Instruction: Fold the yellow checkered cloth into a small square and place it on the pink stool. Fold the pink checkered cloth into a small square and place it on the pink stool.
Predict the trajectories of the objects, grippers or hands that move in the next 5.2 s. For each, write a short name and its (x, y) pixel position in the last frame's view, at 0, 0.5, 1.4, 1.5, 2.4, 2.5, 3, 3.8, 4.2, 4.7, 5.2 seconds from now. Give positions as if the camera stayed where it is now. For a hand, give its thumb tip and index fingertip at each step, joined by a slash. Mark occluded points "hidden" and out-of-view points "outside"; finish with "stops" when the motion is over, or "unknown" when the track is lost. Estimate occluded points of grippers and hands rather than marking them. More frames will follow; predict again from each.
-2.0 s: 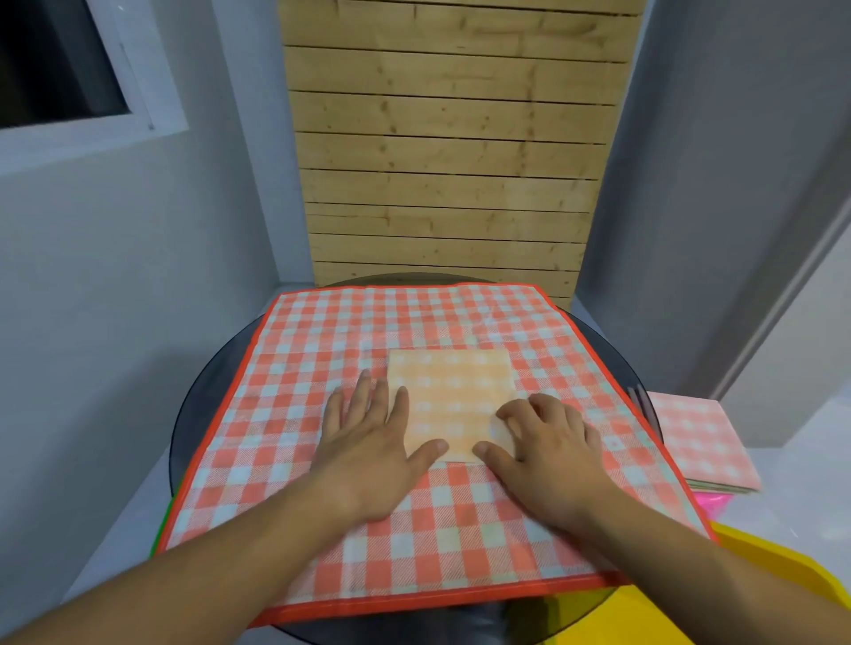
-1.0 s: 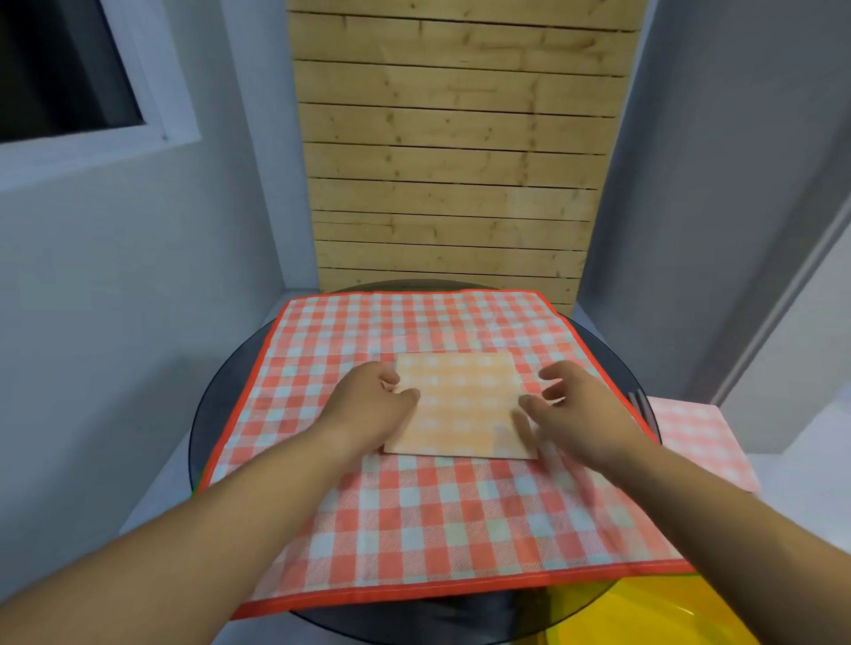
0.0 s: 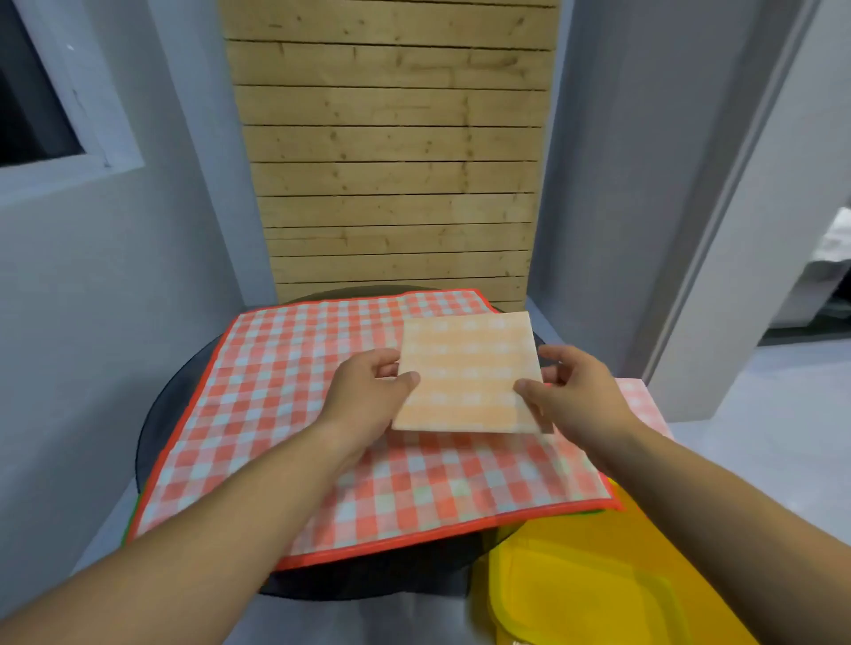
yellow checkered cloth: (468, 372) (653, 388) (634, 398) (626, 396) (622, 406) (628, 401) stops
left hand: (413, 375)/(415, 357) (615, 387)/(609, 369) (631, 407)/(592, 382) (623, 406)/(588, 382) (617, 412)/(579, 388) (626, 413)/(594, 391) (649, 367)/(624, 344) (352, 564)/(356, 509) (347, 562)/(351, 517) (343, 558)/(341, 517) (314, 490)/(308, 496)
right hand: (521, 384)/(533, 356) (712, 392)/(719, 372) (667, 398)/(672, 386) (654, 396)/(662, 385) (657, 410)/(672, 394) (667, 408)/(683, 392) (721, 375)/(719, 362) (400, 550)/(390, 509) (389, 557)/(386, 518) (390, 535)/(390, 531) (384, 469)/(389, 477)

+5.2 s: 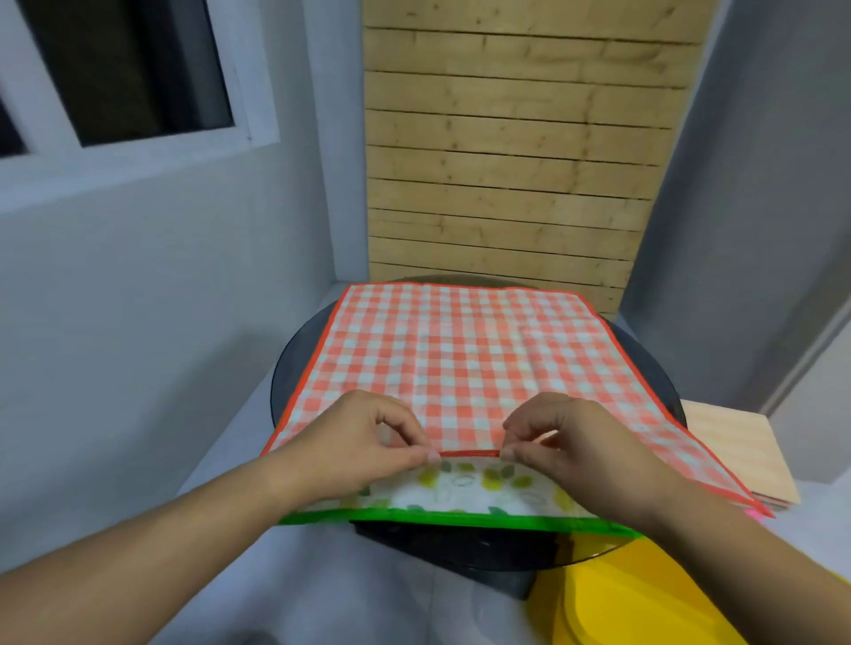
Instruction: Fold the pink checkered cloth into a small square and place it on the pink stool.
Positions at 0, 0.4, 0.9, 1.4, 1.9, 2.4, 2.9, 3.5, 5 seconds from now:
pink checkered cloth with red trim: (468, 366) (473, 358) (469, 357) (467, 364) (463, 358) (464, 351) (468, 347) stops
left hand: (437, 454)/(432, 458) (425, 342)/(418, 349) (421, 315)/(410, 322) (432, 323)/(422, 335) (432, 324)/(427, 331) (435, 322)/(427, 331) (440, 322)/(439, 304) (430, 377)/(421, 350) (455, 372)/(445, 343)
right hand: (502, 449)/(506, 458) (538, 351)/(541, 356) (510, 313)/(516, 323) (503, 329)/(503, 334) (491, 325)/(500, 327) (449, 371)/(469, 348) (450, 376)/(470, 348) (447, 378)/(470, 349) (522, 383)/(538, 352)

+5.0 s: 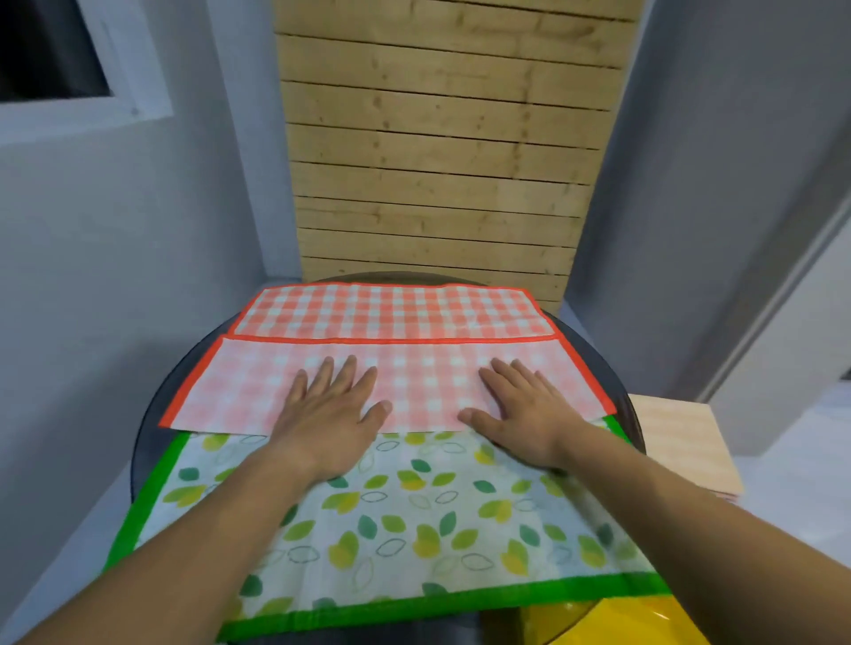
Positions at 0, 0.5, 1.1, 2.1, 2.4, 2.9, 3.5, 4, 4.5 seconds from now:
pink checkered cloth with red trim: (396, 352) (396, 352) (395, 358) (408, 340) (427, 366) (409, 383) stops
left hand: (384, 399)/(374, 362) (397, 368)/(384, 349) (407, 349)/(386, 314) (416, 344)/(405, 322) (420, 341)/(413, 303) (398, 438)/(412, 391) (390, 432)/(407, 395) (391, 430)/(403, 389) (383, 388)/(386, 353)
right hand: (464, 408)/(482, 364) (517, 371)/(526, 363) (454, 283)/(465, 274) (464, 251)/(476, 257) (486, 307)/(496, 309) (493, 440)/(497, 440) (496, 438)/(489, 443) (453, 384)/(450, 367) (416, 375)/(426, 341)

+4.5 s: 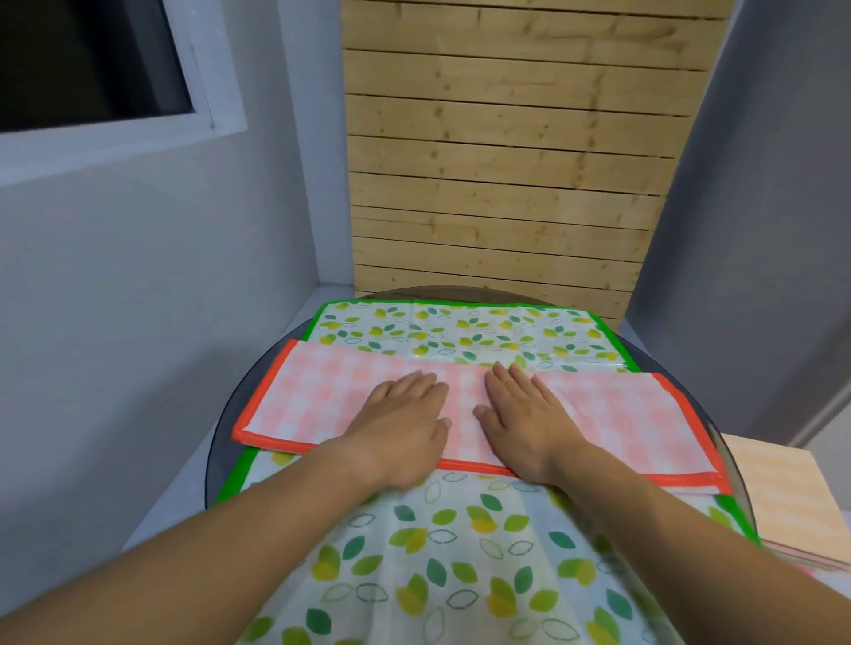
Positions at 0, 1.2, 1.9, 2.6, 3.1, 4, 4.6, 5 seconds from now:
pink checkered cloth with red trim: (465, 412) (465, 412) (465, 412) (467, 420) (462, 443) (472, 474) stops
left hand: (447, 415)/(449, 376) (424, 380)/(427, 342) (463, 403)/(456, 363) (443, 375)/(435, 374) (419, 402)/(403, 406) outside/(498, 552) outside/(495, 557) (469, 590)/(477, 531)
right hand: (480, 401)/(489, 365) (475, 403)/(485, 365) (577, 396)/(605, 371) (546, 399)/(554, 380) (514, 492)/(515, 489) outside outside outside

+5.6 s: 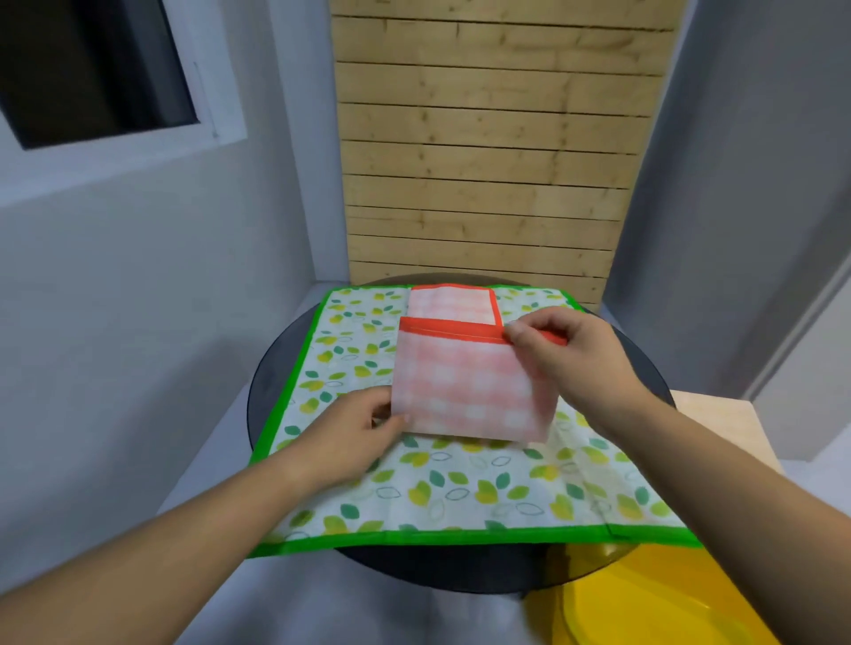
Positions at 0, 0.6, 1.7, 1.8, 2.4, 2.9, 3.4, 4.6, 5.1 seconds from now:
pink checkered cloth with red trim: (465, 362) (466, 372) (465, 376) (465, 376) (465, 376) (468, 378) (468, 375) (476, 363) (482, 367)
left hand: (409, 415)/(424, 402) (427, 410)/(419, 401) (460, 450)/(448, 396) (450, 453)/(448, 399) (445, 455)/(451, 402) (457, 471)/(456, 403) (462, 465)/(451, 389) (436, 379)/(433, 358) (465, 385)/(439, 359)
right hand: (505, 324)/(508, 333) (515, 417)/(534, 363) (501, 446)/(512, 402) (522, 445)/(526, 402) (543, 442)/(534, 406) (511, 469)/(509, 441) (519, 433)/(510, 433) (529, 383)/(527, 345) (508, 394)/(521, 387)

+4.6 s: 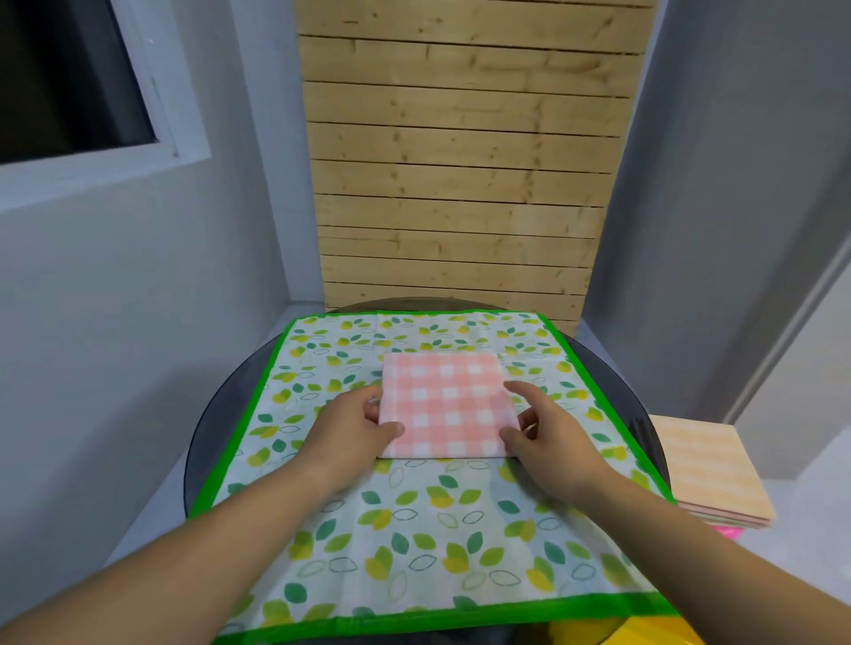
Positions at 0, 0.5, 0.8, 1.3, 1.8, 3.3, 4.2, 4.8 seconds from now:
pink checkered cloth with red trim: (445, 403) (453, 406) (454, 407) (454, 407) (454, 407) (532, 419) (789, 476) (707, 455)
left hand: (401, 424)/(399, 398) (433, 429)/(406, 397) (439, 434)/(407, 395) (437, 436)/(406, 397) (404, 438)/(405, 398) (492, 418)/(488, 389) (770, 488)/(708, 439) (697, 467)/(656, 436)
right hand: (503, 425)/(501, 382) (480, 438)/(495, 429) (471, 439)/(494, 432) (467, 435)/(486, 404) (509, 436)/(502, 404) (580, 427)/(586, 410) (837, 487)/(848, 468) (732, 462)/(746, 443)

